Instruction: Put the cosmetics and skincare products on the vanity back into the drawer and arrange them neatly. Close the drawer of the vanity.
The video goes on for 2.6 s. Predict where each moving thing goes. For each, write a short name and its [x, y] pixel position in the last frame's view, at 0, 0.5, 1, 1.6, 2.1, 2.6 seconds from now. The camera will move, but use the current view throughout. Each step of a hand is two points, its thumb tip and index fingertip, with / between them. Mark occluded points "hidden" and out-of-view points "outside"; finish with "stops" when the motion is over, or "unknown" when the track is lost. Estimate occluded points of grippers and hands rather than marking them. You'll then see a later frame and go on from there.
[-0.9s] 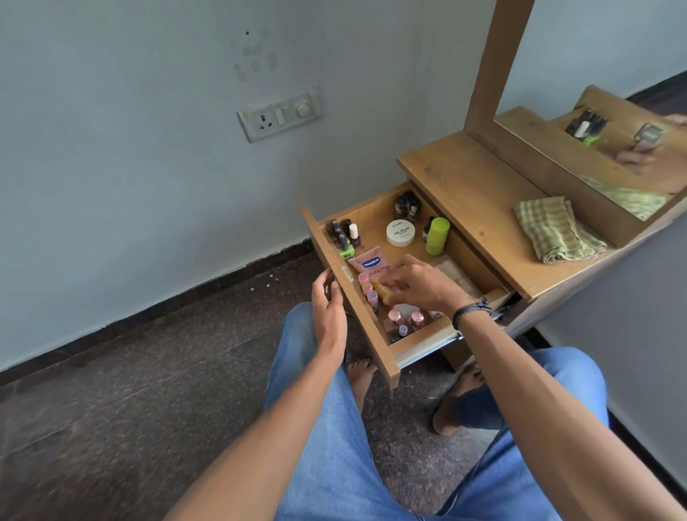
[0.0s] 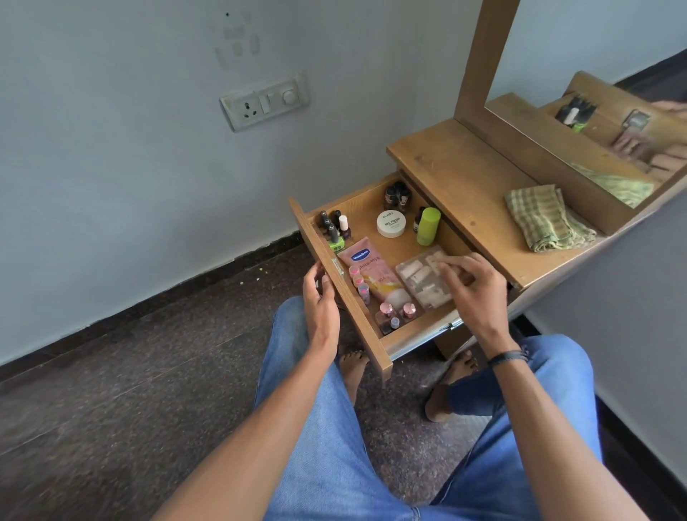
wooden vanity drawer: [339, 281] [339, 281] [351, 275] [405, 248] [440, 237] [447, 231]
left hand: [326, 277]/[322, 260] [325, 277]/[323, 260] [339, 272]/[336, 255] [402, 245]/[390, 228] [447, 242]/[427, 212] [445, 244]/[443, 213]
right hand: [441, 266]/[440, 261] [452, 294]/[449, 291] [463, 294]/[459, 287] [462, 304]/[463, 288] [477, 303]/[477, 292] [479, 302]/[477, 291]

